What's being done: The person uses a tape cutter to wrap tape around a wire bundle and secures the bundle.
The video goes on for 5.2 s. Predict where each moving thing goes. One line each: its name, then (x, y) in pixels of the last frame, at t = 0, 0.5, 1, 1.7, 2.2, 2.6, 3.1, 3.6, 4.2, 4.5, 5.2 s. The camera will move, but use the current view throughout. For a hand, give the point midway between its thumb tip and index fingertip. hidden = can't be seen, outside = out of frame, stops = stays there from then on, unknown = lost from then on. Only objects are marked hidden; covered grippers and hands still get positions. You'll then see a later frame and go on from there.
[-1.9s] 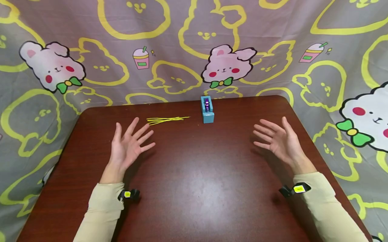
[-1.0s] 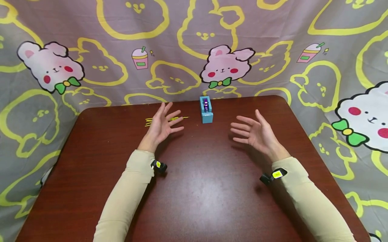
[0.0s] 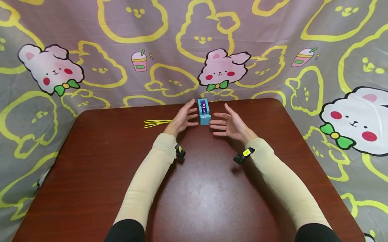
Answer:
left hand: (194, 100) (200, 105) (201, 108) stops
right hand: (219, 109) (213, 109) (207, 112) (204, 114) (204, 114) (204, 114) (203, 113) (203, 111) (204, 115) stops

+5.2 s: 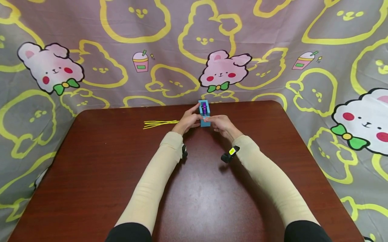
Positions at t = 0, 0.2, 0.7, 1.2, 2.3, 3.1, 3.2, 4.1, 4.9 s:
right hand: (205, 119) (205, 120) (205, 121) (206, 123) (207, 126) (207, 128) (207, 129) (209, 132) (208, 136)

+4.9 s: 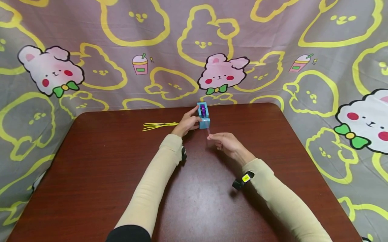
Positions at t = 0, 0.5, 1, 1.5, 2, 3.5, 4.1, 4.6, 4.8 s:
translucent pink tape strip: (207, 126) (208, 128) (208, 129) (209, 131) (209, 132) (208, 136) stops
right hand: (207, 138) (208, 140) (209, 143) (211, 144) (211, 147) (209, 156) (211, 159) (212, 161) (212, 162)

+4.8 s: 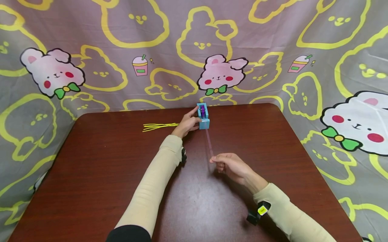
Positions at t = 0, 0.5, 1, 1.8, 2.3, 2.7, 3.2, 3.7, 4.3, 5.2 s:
left hand: (200, 113) (200, 112) (200, 112) (188, 124) (157, 125) stops

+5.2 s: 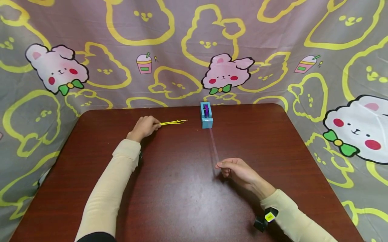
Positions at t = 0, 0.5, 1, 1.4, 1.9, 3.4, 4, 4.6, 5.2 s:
yellow wire bundle: (165, 124) (164, 125) (168, 127) (175, 132) (188, 141) (217, 158) (218, 162) stops
left hand: (160, 126) (160, 126) (164, 128) (172, 133) (185, 142) (212, 161) stops

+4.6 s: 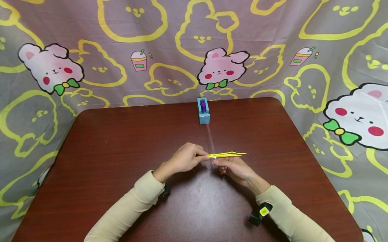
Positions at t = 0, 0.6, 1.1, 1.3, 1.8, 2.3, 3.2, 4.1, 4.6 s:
right hand: (213, 163) (214, 162) (213, 162) (213, 161) (216, 159) (217, 151) (220, 159) (219, 156) (217, 156)

